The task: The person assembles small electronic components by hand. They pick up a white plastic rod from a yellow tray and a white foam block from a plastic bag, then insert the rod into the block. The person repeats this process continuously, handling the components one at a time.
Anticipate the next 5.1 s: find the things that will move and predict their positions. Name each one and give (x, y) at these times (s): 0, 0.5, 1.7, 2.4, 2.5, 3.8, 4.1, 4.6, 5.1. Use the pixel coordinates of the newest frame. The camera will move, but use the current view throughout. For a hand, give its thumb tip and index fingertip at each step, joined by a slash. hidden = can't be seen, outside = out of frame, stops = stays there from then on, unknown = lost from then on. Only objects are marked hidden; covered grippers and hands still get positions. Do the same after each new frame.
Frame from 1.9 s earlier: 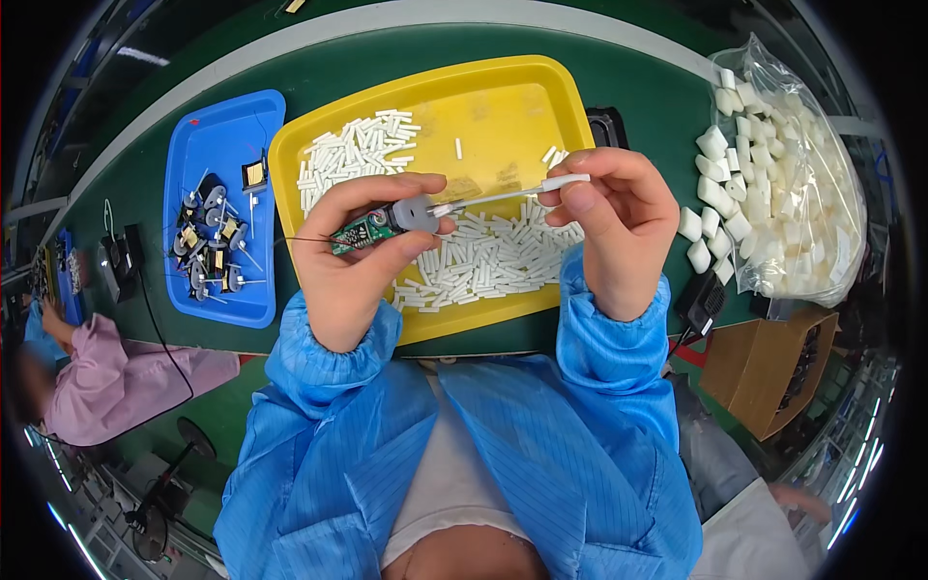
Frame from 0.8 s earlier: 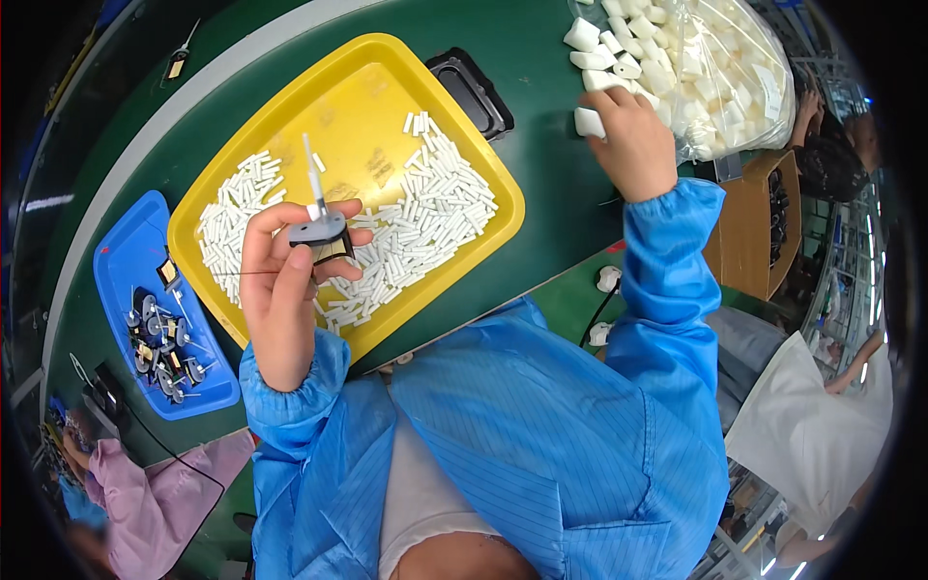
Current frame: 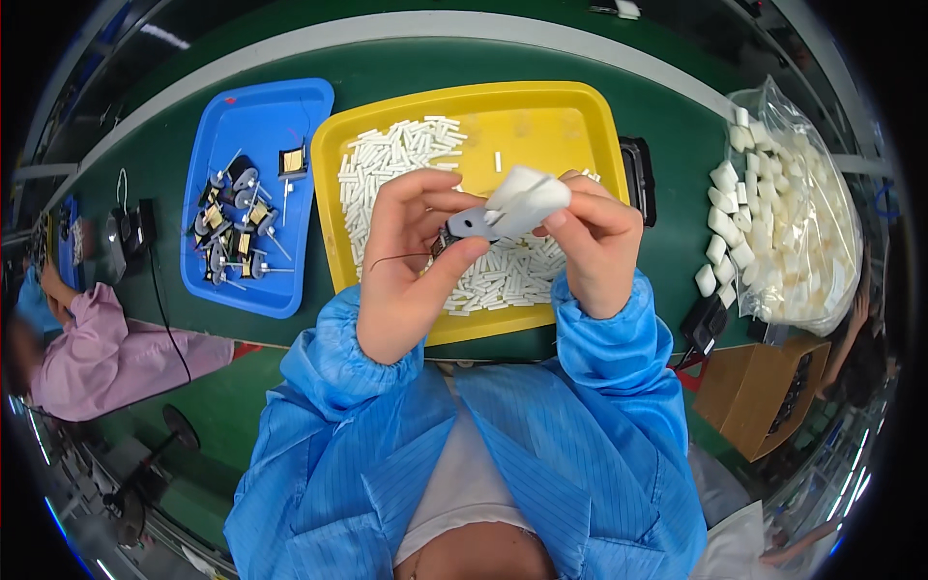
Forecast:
electronic component with gray cap and stem: (464, 228) (471, 237) (673, 51) stops
electronic component with gray cap and stem: hidden hidden outside (434, 255) (439, 256) (489, 246) (514, 261) (500, 249) (486, 263)
white foam block: (526, 200) (529, 211) (682, 41) stops
small white rod: hidden hidden hidden (552, 217) (561, 218) (527, 236) (510, 234) (484, 232) (486, 241)
left hand: (484, 248)/(449, 176) (518, 254)/(513, 176) outside (465, 257)/(462, 236) (466, 258)/(465, 237) (502, 257)/(497, 232) (514, 271)/(507, 241) (488, 250)/(484, 235) (485, 257)/(485, 243)
right hand: (534, 218)/(531, 197) (512, 242)/(522, 196) (523, 208)/(522, 200) (559, 220)/(557, 194) (564, 224)/(563, 198) (548, 234)/(547, 219) (520, 252)/(526, 241) (729, 207)/(732, 196) (713, 192)/(723, 185)

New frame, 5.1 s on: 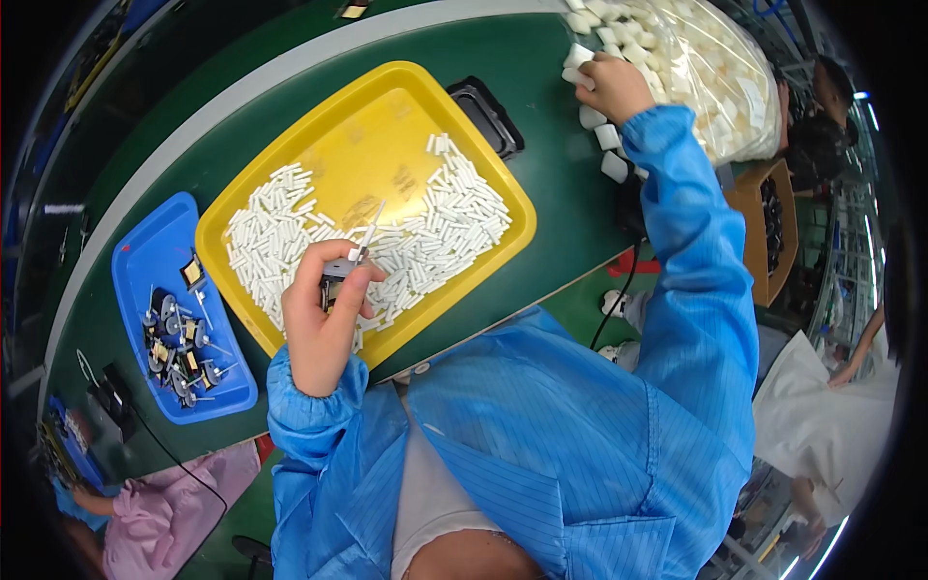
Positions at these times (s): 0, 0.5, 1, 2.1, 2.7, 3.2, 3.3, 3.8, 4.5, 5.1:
electronic component with gray cap and stem: (338, 277) (260, 286) (309, 271) (239, 42) stops
electronic component with gray cap and stem: hidden (85, 226) (85, 226) hidden (216, 248) (306, 292) (321, 308) (341, 303) (331, 248) (265, 292)
white foam block: (579, 78) (298, 244) (303, 238) (247, 21) stops
white foam block: hidden hidden hidden (583, 115) (583, 115) (583, 115) (583, 115) (583, 115) (588, 113) (338, 220)
small white rod: (355, 254) (297, 250) hidden hidden hidden hidden hidden hidden hidden hidden
small white rod: hidden hidden hidden hidden hidden (407, 186) (430, 181) (389, 264) (322, 230) (291, 256)
left hand: (361, 268)/(358, 255) (308, 282)/(288, 239) (361, 271)/(318, 207) (132, 140)/(129, 136) (224, 246)/(209, 235) (344, 294)/(326, 260) (359, 309)/(344, 280) (375, 303)/(364, 276) (316, 248)/(309, 228) (308, 289)/(281, 269)
right hand: (576, 85)/(584, 73) (366, 235)/(349, 209) (367, 252)/(348, 214) (383, 224)/(370, 215) (376, 219)/(372, 212) (407, 199)/(390, 182) (431, 185)/(415, 171) (407, 246)/(402, 233) (582, 120)/(603, 109) (356, 244)/(359, 225)

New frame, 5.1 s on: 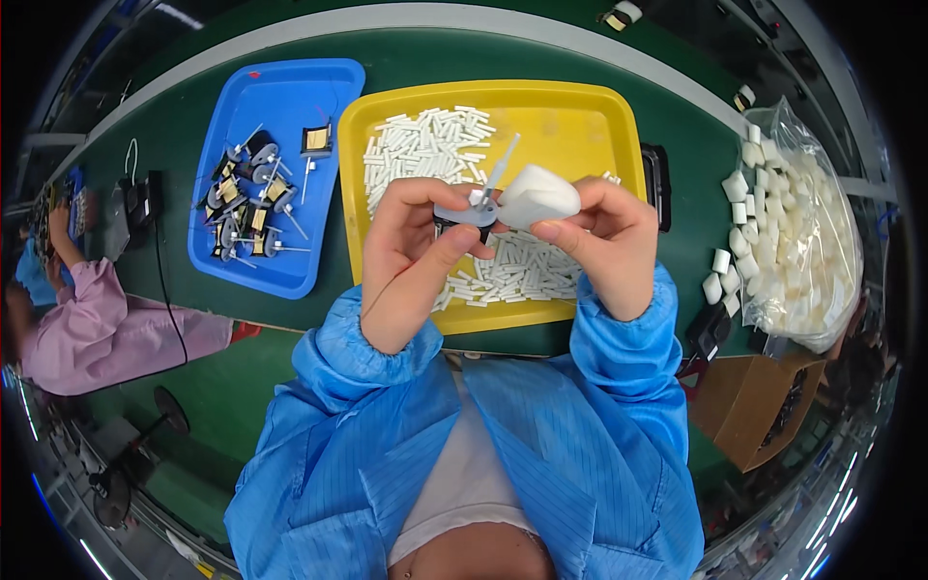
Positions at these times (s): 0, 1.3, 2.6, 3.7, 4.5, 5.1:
electronic component with gray cap and stem: (464, 217) outside (651, 25) stops
electronic component with gray cap and stem: outside outside (448, 226) (589, 241) (518, 218) (529, 198)
white foam block: (536, 197) outside (695, 45) stops
white foam block: (735, 186) (735, 186) (735, 186) (735, 186) (715, 196) (594, 194)
small white rod: hidden hidden (497, 142) (596, 233) (528, 207) (555, 196)
left hand: (472, 236)/(461, 202) outside (477, 232)/(481, 197) (565, 247)/(587, 215) (520, 241)/(526, 206) (545, 236)/(539, 150)
right hand: (538, 227)/(548, 213) (561, 204)/(557, 191) (511, 143)/(502, 129) (608, 227)/(613, 227) (716, 195)/(725, 189) (593, 218)/(610, 195)

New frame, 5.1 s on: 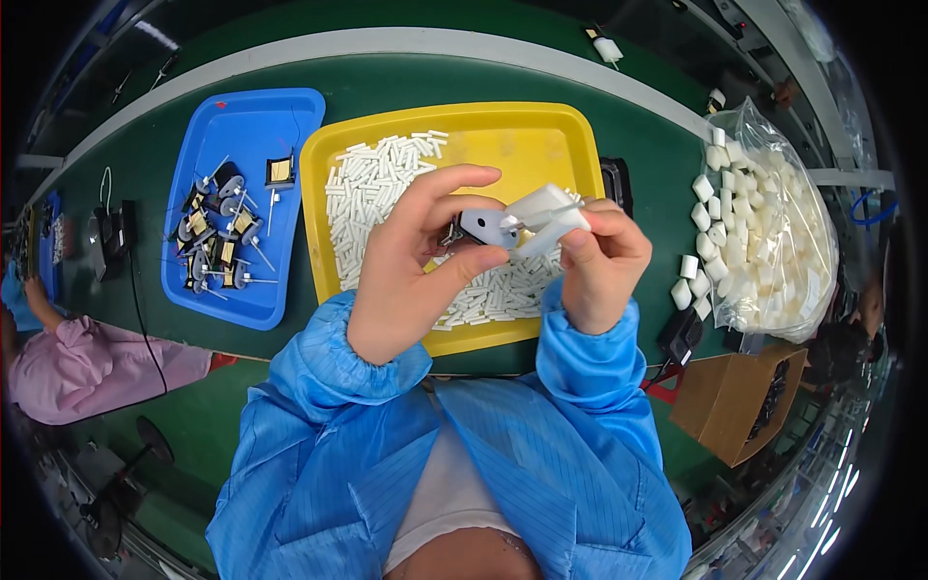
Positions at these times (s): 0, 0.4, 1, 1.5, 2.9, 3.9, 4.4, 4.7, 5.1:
electronic component with gray cap and stem: (480, 228) (492, 230) outside (649, 65) stops
electronic component with gray cap and stem: (280, 171) (280, 171) (280, 171) (280, 171) (282, 204) (449, 265) (471, 288) (438, 267) (450, 231)
white foam block: (547, 219) (548, 227) outside (659, 56) stops
white foam block: (689, 267) (689, 267) (689, 267) (689, 267) (689, 267) (689, 267) (689, 267) (689, 267) (689, 238)
small white rod: hidden hidden hidden hidden (507, 190) (595, 236) (497, 281) (470, 256) (471, 208)
left hand: (501, 262)/(492, 178) (527, 265)/(536, 185) (451, 3)/outside (220, 165)/(226, 141) (273, 183)/(297, 181) (493, 279)/(491, 244) (500, 301)/(499, 262) (474, 280)/(465, 253) (463, 238)/(467, 207)
right hand: (550, 240)/(566, 216) (526, 253)/(547, 204) (550, 210)/(546, 190) (527, 213)/(519, 204) (517, 203)/(509, 175) (597, 245)/(598, 219) (501, 273)/(503, 278) (575, 250)/(577, 236) (683, 247)/(693, 245)

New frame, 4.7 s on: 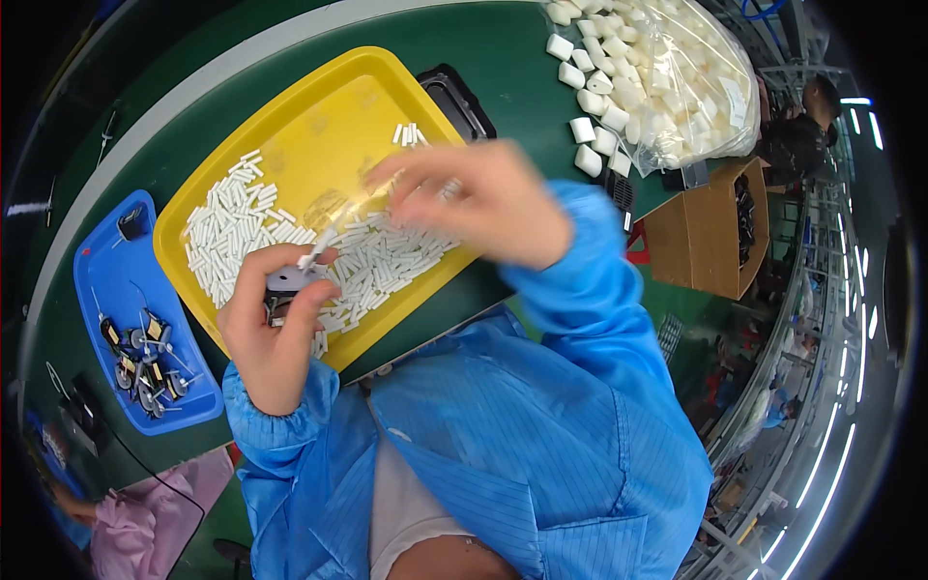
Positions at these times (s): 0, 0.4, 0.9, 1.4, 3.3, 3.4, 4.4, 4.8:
electronic component with gray cap and stem: (290, 287) (282, 248) (270, 223) (327, 214) outside stops
electronic component with gray cap and stem: (109, 126) (109, 126) (109, 126) (109, 126) (135, 104) (120, 202) (271, 252) (322, 215)
white foam block: (583, 129) (568, 106) (295, 158) (333, 169) outside stops
small white rod: (307, 261) (281, 216) (267, 191) hidden hidden hidden hidden hidden
small white rod: hidden hidden hidden hidden hidden hidden (412, 127) (403, 164)
left hand: (324, 281)/(303, 261) (287, 250)/(280, 217) (280, 237)/(243, 192) (322, 228)/(306, 119) (164, 82)/(151, 88) (146, 161)/(143, 175) (318, 256)/(299, 220) (353, 228)/(338, 194)
right hand: (414, 189)/(414, 172) (566, 117)/(578, 110) (334, 169)/(324, 148) (345, 210)/(335, 156) (285, 159)/(273, 151) (266, 162)/(258, 156) (419, 135)/(403, 107) (414, 160)/(402, 142)

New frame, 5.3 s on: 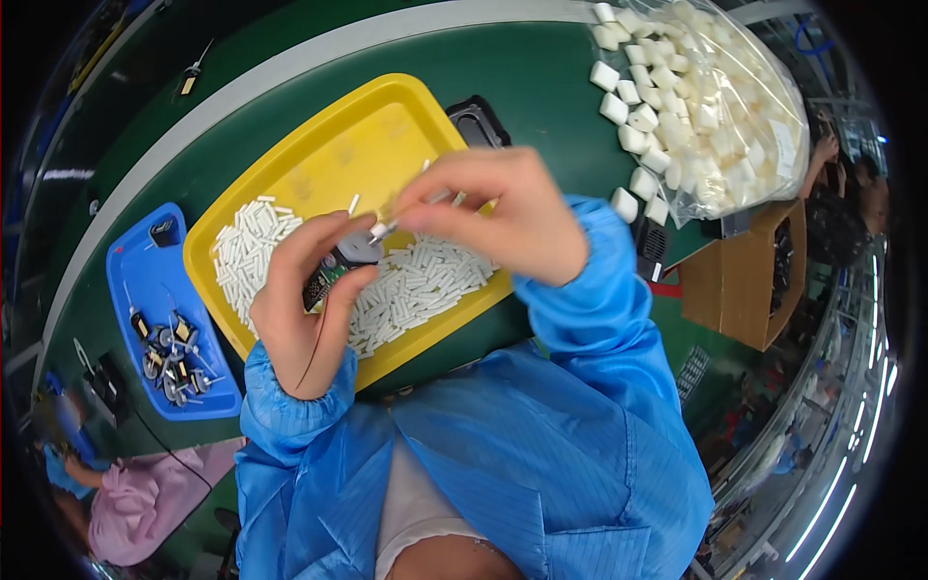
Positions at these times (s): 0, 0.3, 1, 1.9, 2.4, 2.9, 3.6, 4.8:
electronic component with gray cap and stem: (342, 261) (283, 274) (259, 305) (319, 269) (335, 264) (213, 62) (235, 54) hidden
electronic component with gray cap and stem: (188, 81) (188, 81) (188, 81) (188, 81) (188, 81) (188, 81) outside (292, 351)
white foam block: (605, 75) (616, 76) (326, 293) (359, 226) (365, 236) (232, 43) (253, 30) hidden
small white rod: (380, 231) (306, 234) (292, 257) hidden hidden hidden hidden hidden
left hand: (361, 268)/(340, 226) (282, 265)/(293, 229) (335, 299)/(272, 249) (370, 265)/(325, 196) (351, 251)/(351, 215) (230, 42)/(226, 49) (341, 10)/outside (326, 339)/(314, 307)
right hand: (431, 200)/(419, 178) (612, 85)/(618, 64) (370, 290)/(332, 227) (385, 246)/(378, 162) (375, 263)/(372, 188) (412, 171)/(409, 128) (383, 208)/(352, 192) (381, 251)/(363, 223)

